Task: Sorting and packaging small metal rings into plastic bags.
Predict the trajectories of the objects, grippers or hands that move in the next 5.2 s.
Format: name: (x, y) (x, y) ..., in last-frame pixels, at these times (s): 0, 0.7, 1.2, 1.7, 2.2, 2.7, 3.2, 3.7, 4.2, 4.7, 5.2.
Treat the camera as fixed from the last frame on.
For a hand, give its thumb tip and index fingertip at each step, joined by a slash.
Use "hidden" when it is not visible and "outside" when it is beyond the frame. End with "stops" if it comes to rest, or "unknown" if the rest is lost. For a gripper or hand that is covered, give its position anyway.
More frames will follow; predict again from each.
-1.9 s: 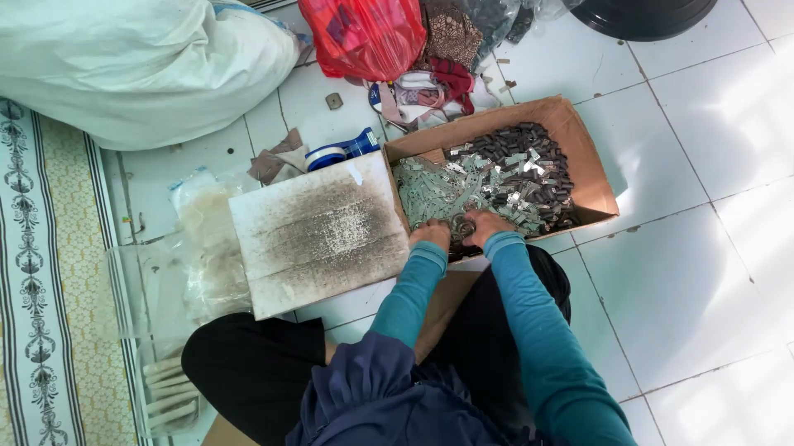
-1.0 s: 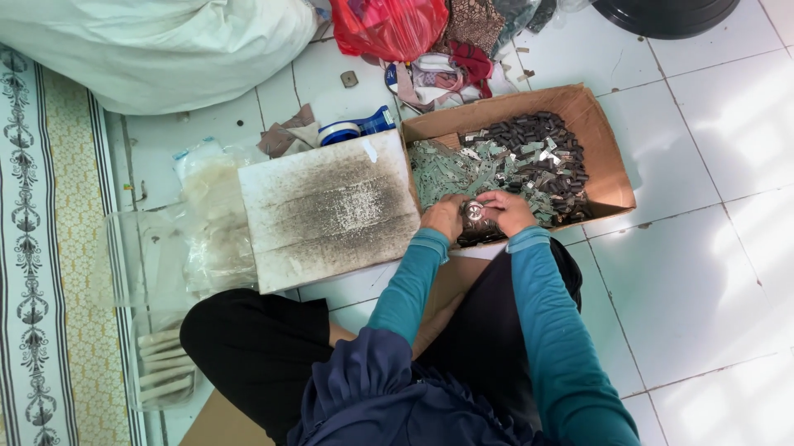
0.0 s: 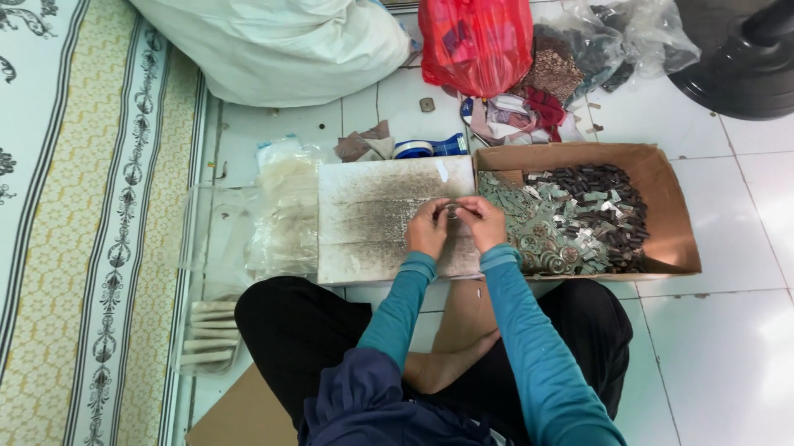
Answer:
small spoked metal ring: (450, 208) (443, 192) (420, 206) stops
small spoked metal ring: hidden hidden hidden (511, 235) (483, 213) (429, 216) (421, 221) stops
small spoked metal ring: hidden hidden hidden hidden hidden hidden hidden hidden hidden (516, 231) (450, 234)
left hand: (446, 211)/(447, 202) (438, 196)/(440, 190) (501, 237)/(497, 225) (501, 223)/(508, 213) (478, 218)/(485, 205) (418, 223)/(420, 216) (500, 227)/(510, 221) (508, 245)/(500, 236) (509, 239)/(510, 229) (507, 233)/(510, 226) (444, 237)/(441, 233)
right hand: (453, 209)/(457, 197) (450, 190)/(452, 183) (512, 239)/(511, 224) (508, 234)/(509, 227) (487, 215)/(488, 206) (425, 218)/(427, 207) (510, 216)/(515, 208) (523, 250)/(513, 227) (519, 240)/(518, 233) (520, 234)/(521, 230) (453, 236)/(453, 226)

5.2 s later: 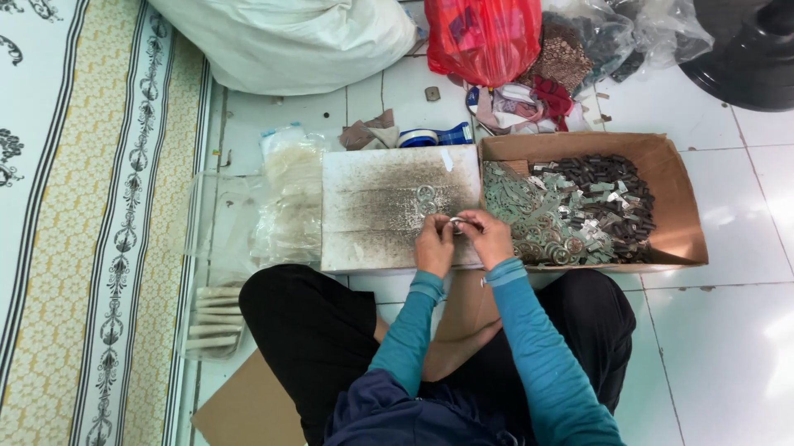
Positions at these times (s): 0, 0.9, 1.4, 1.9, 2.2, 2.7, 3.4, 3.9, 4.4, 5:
small spoked metal ring: (455, 222) (429, 222) stops
small spoked metal ring: hidden hidden hidden (493, 216) (430, 234) (430, 234) (429, 235) (429, 235) hidden hidden
small spoked metal ring: hidden hidden hidden hidden hidden hidden hidden (495, 227) (429, 249) (428, 247)
left hand: (449, 225)/(446, 221) (522, 223)/(527, 218) (513, 235)/(514, 228) (493, 215)/(491, 211) (424, 234)/(423, 229) (454, 223)/(456, 217) (508, 243)/(507, 250) (493, 231)/(493, 224) (422, 247)/(417, 236) (517, 242)/(519, 243)
right hand: (458, 223)/(458, 213) (528, 213)/(533, 209) (531, 231)/(520, 220) (497, 212)/(501, 206) (431, 231)/(433, 222) (461, 218)/(466, 212) (522, 243)/(521, 236) (494, 226)/(499, 218) (428, 242)/(434, 234) (529, 243)/(528, 234)

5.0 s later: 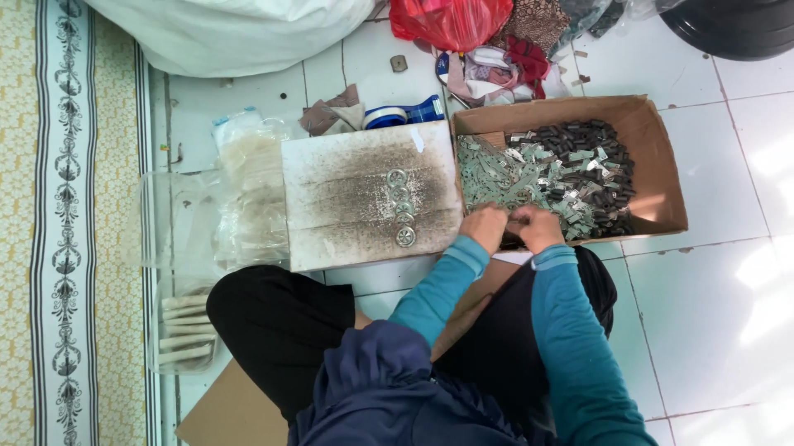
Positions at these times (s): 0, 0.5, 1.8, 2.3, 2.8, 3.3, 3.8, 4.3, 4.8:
left hand: (497, 224)/(499, 225) (489, 225)/(490, 230) (397, 173)/(399, 169) (426, 171)/(428, 161) (486, 226)/(486, 226) (482, 219)/(483, 228) (496, 218)/(496, 212) (497, 219)/(492, 221) (490, 212)/(490, 203)
right hand: (509, 225)/(508, 215) (507, 233)/(503, 226) (412, 174)/(414, 168) (459, 157)/(462, 152) (503, 230)/(502, 219) (499, 230)/(498, 227) (506, 214)/(506, 214) (503, 213)/(506, 213) (496, 227)/(500, 209)

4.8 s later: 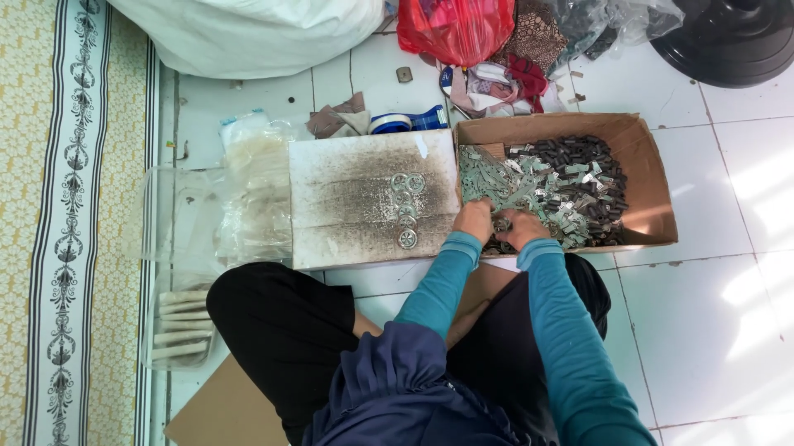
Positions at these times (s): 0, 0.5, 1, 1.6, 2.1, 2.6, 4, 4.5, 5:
small spoked metal ring: (501, 224) (491, 204) (417, 199) stops
small spoked metal ring: hidden hidden hidden hidden hidden (499, 229) hidden (420, 208) (420, 208)
left hand: (488, 219)/(489, 210) (489, 210)/(491, 194) (405, 201)/(405, 193) (486, 216)/(495, 208) (482, 234)/(479, 239) (492, 225)/(494, 217) (448, 200)/(447, 188) (479, 231)/(478, 221) (490, 209)/(497, 193)
right hand: (494, 234)/(498, 216) (495, 205)/(500, 202) (415, 191)/(418, 185) (494, 206)/(501, 197) (495, 236)/(494, 231) (504, 222)/(503, 218) (467, 186)/(472, 180) (498, 229)/(493, 209) (497, 206)/(500, 201)

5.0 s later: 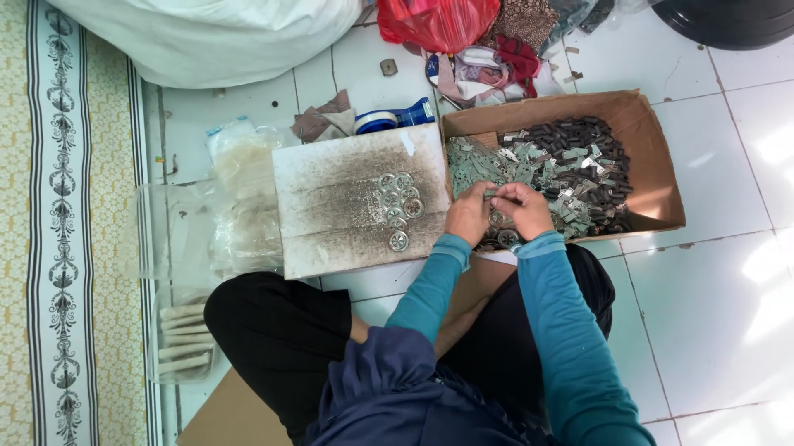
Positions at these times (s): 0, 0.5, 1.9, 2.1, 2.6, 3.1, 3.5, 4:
small spoked metal ring: (490, 195) (417, 223) stops
small spoked metal ring: hidden hidden (488, 204) (434, 231) (411, 241) (407, 235) (409, 236) (423, 232)
left hand: (486, 203)/(491, 186) (412, 225)/(413, 217) (481, 206)/(494, 198) (421, 232)/(430, 222) (406, 247)/(409, 236) (403, 241)/(406, 228) (406, 241)/(411, 227) (419, 251)/(423, 235)
right hand: (492, 200)/(496, 194) (419, 214)/(418, 210) (493, 207)/(497, 199) (441, 233)/(442, 225) (419, 233)/(421, 229) (417, 225)/(421, 221) (419, 225)/(422, 221) (430, 220)/(428, 216)

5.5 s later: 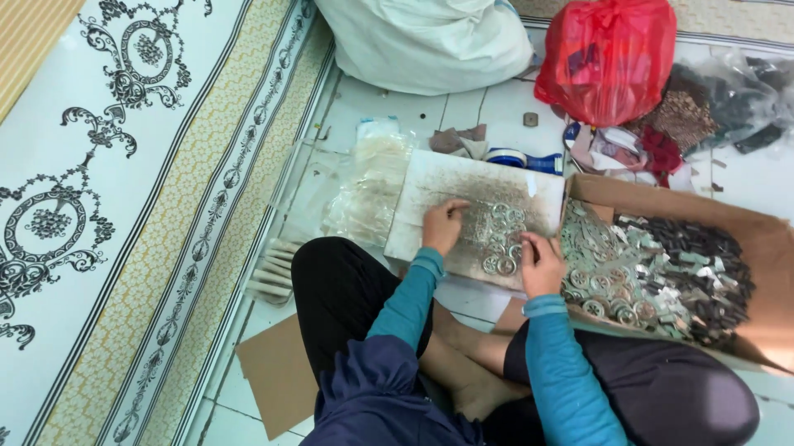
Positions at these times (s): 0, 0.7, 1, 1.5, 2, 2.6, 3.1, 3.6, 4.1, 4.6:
small clear plastic bag: hidden hidden (427, 172) (491, 259) (486, 236) (487, 235) (456, 219) stops
left hand: (456, 214)/(469, 205) (379, 187)/(378, 188) (411, 175)/(416, 173) (471, 242)/(480, 248) (447, 226)/(444, 193) (456, 201)/(461, 181) (507, 264)/(510, 228) (501, 251)/(506, 207) (493, 250)/(502, 207) (492, 239)/(507, 208)
right hand: (526, 240)/(524, 233) (521, 239)/(519, 232) (524, 228)/(526, 215) (536, 252)/(532, 206) (525, 235)/(536, 210) (515, 243)/(533, 216) (505, 246)/(519, 219) (509, 242)/(529, 210) (513, 245)/(529, 210) (513, 244)/(527, 216)

